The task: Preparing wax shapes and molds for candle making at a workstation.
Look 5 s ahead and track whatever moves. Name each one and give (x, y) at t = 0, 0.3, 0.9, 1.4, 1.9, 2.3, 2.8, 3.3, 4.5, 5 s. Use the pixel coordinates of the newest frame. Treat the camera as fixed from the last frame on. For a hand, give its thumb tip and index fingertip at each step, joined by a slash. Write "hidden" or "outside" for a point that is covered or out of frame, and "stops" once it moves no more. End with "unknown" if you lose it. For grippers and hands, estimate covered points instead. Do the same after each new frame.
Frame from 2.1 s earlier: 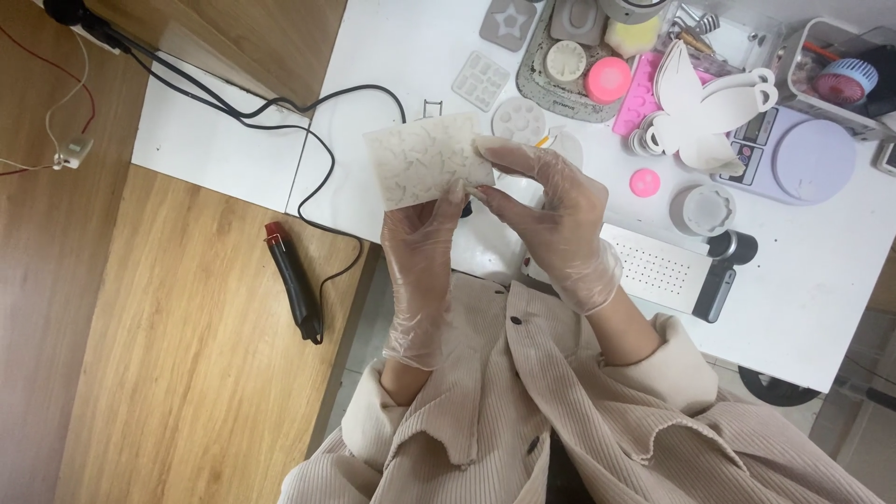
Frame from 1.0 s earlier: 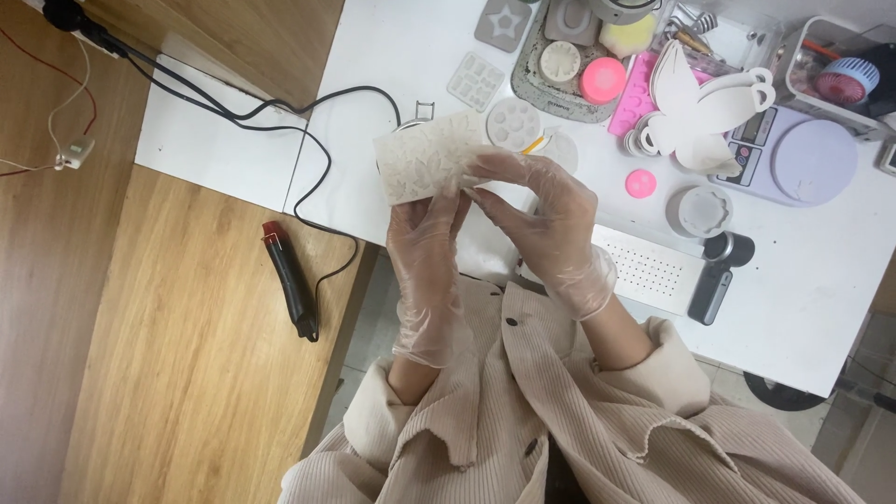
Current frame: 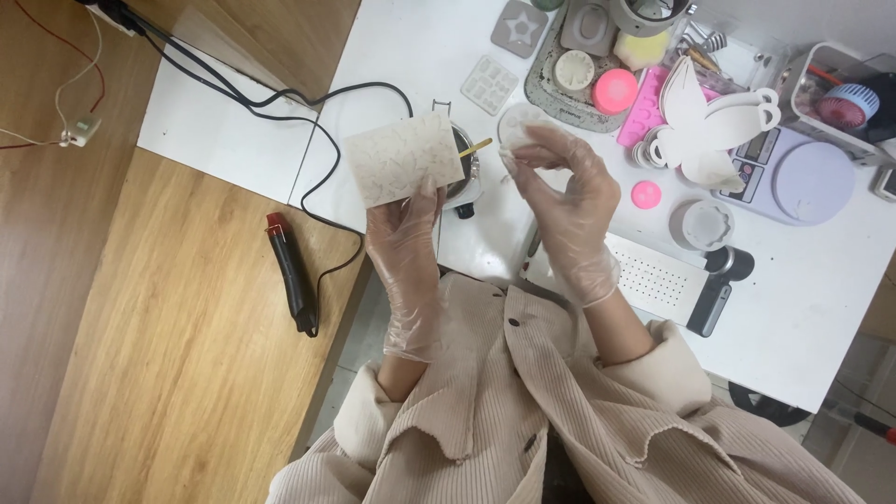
translucent rectangular silicone leaf mold: (405, 160) (389, 167) (403, 169) (423, 166) (482, 185) (567, 227) (634, 271) (636, 265) (637, 291) (637, 291)
left hand: (427, 187)/(409, 165) (409, 191)/(391, 174) (417, 186)/(404, 177) (436, 189)/(428, 180) (477, 211)/(470, 177) (562, 253)/(566, 226) (627, 268)/(627, 244) (641, 317)/(648, 235) (645, 332)/(680, 256) (703, 329)/(749, 262)
right hand: (504, 169)/(524, 130) (452, 181)/(453, 150) (443, 186)/(439, 165) (449, 179)/(440, 155) (542, 148)/(522, 140) (605, 239)/(595, 226) (648, 300)/(652, 292) (662, 309)/(702, 256) (799, 239)/(832, 232) (809, 249)/(838, 244)

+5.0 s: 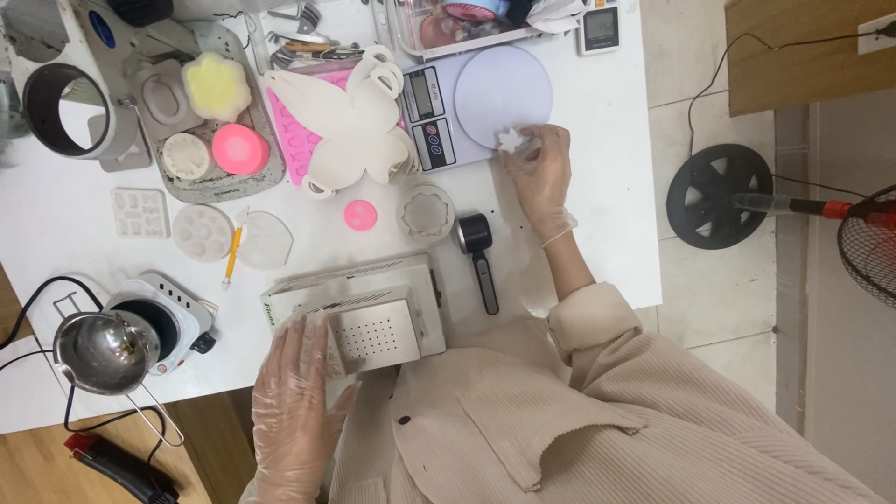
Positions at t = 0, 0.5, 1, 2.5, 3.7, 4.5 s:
white wax maple leaf: (511, 140) (403, 246) (144, 406) outside outside outside
left hand: (355, 388)/(320, 317) (324, 324)/(327, 265) (106, 431)/(104, 380) outside outside outside
right hand: (501, 156)/(522, 133) (396, 271)/(424, 223) (178, 434)/(153, 380) outside outside outside

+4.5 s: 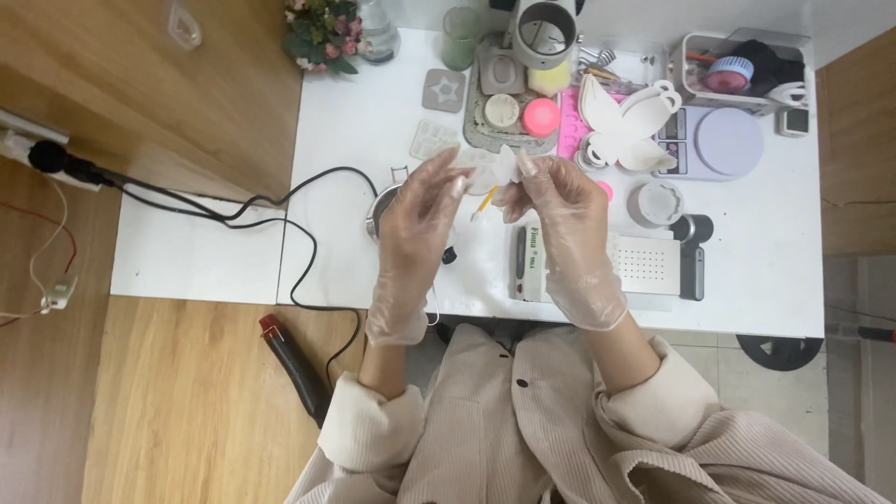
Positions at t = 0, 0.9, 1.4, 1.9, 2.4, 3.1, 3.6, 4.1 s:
translucent rectangular silicone leaf mold: (599, 263) (599, 263) (599, 263) (599, 263) (599, 263) (618, 274) (619, 271) (626, 262)
white wax maple leaf: (503, 168) (848, 93) (803, 135) (701, 238) (648, 265) (625, 271) (612, 278) (613, 279)
left hand: (461, 192)/(454, 154) (838, 143)/(870, 50) (804, 163)/(827, 102) (604, 285)/(585, 255) (609, 319)/(579, 289) (618, 321)/(604, 298) (613, 312)/(600, 288) (614, 306)/(602, 287)
right hand: (526, 163)/(511, 176) (864, 104)/(834, 108) (823, 141)/(788, 151) (712, 232)/(704, 240) (659, 266)/(653, 260) (638, 271)/(631, 266) (627, 281)/(628, 280) (624, 281)/(632, 283)

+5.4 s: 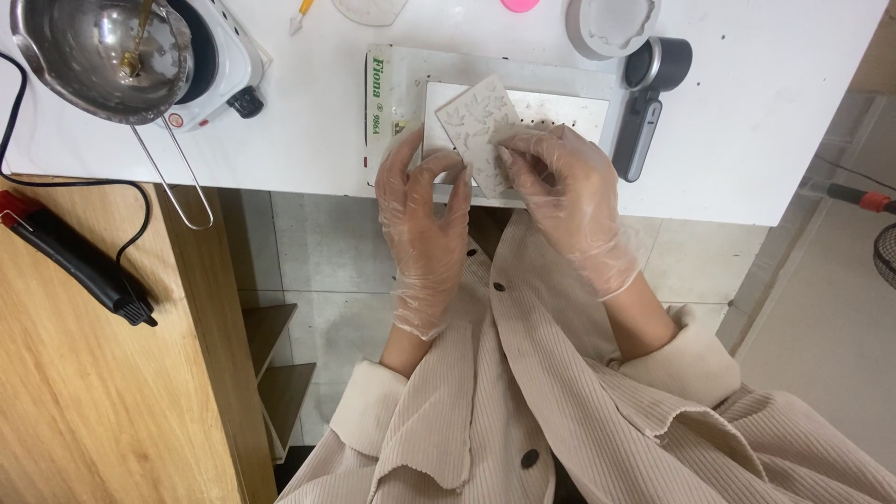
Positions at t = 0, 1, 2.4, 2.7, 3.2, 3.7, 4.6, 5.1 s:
translucent rectangular silicone leaf mold: (486, 133) (486, 133) (486, 133) (486, 133) (490, 117) (504, 112) (500, 126) (497, 124)
white wax maple leaf: (489, 148) (485, 141) (484, 140) (500, 125) (489, 134) (492, 145) (493, 137) (489, 125)
left hand: (466, 175)/(455, 162) (470, 152)/(457, 145) (461, 136)/(448, 136) (459, 149)/(442, 136) (475, 166)/(457, 134) (485, 161)/(479, 143) (468, 158)/(481, 140) (463, 157)/(452, 110)
right hand: (508, 159)/(507, 138) (500, 152)/(500, 121) (493, 151)/(502, 127) (516, 139)/(519, 111) (499, 146)/(509, 116) (509, 155)/(513, 135) (506, 146)/(509, 122) (506, 131)/(510, 115)

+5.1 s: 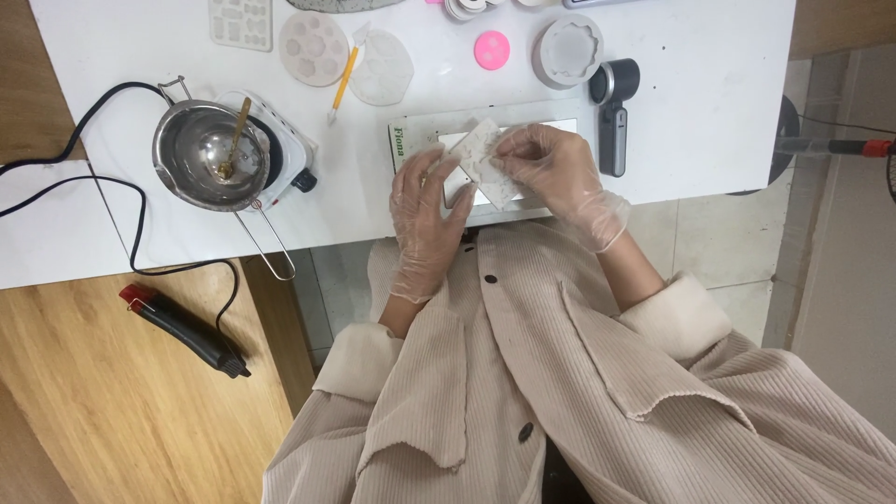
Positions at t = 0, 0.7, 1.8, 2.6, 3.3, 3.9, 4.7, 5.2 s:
white wax maple leaf: (487, 162) (490, 167) (488, 161) (509, 146) (498, 163) (496, 166) (497, 167) (486, 174)
left hand: (472, 190)/(456, 158) (480, 190)/(461, 154) (482, 191)/(461, 153) (479, 185)/(462, 152) (484, 190)/(481, 161) (485, 189)/(480, 159) (489, 190)/(479, 162) (493, 190)/(482, 164)
right hand: (501, 164)/(502, 151) (503, 165)/(505, 155) (497, 170)/(504, 155) (514, 150)/(523, 133) (512, 171)/(510, 158) (507, 173)/(511, 159) (510, 183)/(512, 161) (495, 184)/(503, 172)

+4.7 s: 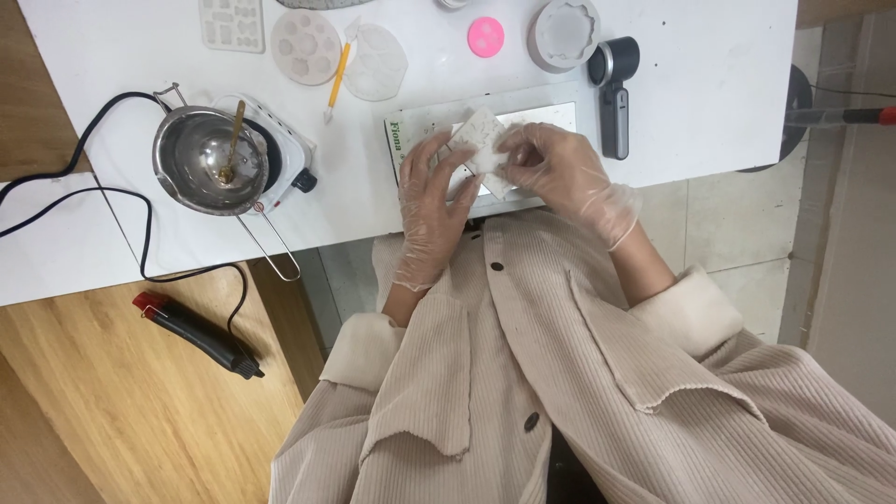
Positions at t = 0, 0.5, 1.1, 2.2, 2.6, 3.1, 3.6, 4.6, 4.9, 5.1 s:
translucent rectangular silicone leaf mold: (487, 151) (487, 148) (439, 196) (486, 156) (482, 158) (444, 172) (439, 185) stops
white wax maple leaf: (489, 158) (478, 165) hidden hidden hidden hidden (258, 178) (175, 172) (147, 170) (128, 168)
gold stirring spoon: (234, 139) (234, 139) (234, 139) (234, 139) (234, 139) (234, 139) (234, 139) (214, 148) (220, 155) (193, 156)
left hand: (482, 182)/(471, 154) (485, 182)/(473, 156) (322, 183)/(311, 182) (321, 213)/(306, 185) (365, 224)/(351, 191) (401, 341)/(352, 286) outside (254, 265)/(232, 247) (260, 255)/(265, 235) (265, 252)/(255, 233)
right hand: (503, 174)/(504, 151) (487, 176)/(496, 163) (412, 175)/(409, 153) (484, 187)/(521, 126) (501, 198)/(502, 126) (447, 201)/(435, 140) (245, 184)/(239, 135) (188, 143)/(195, 149) (174, 155)/(186, 147) (164, 151)/(170, 150)

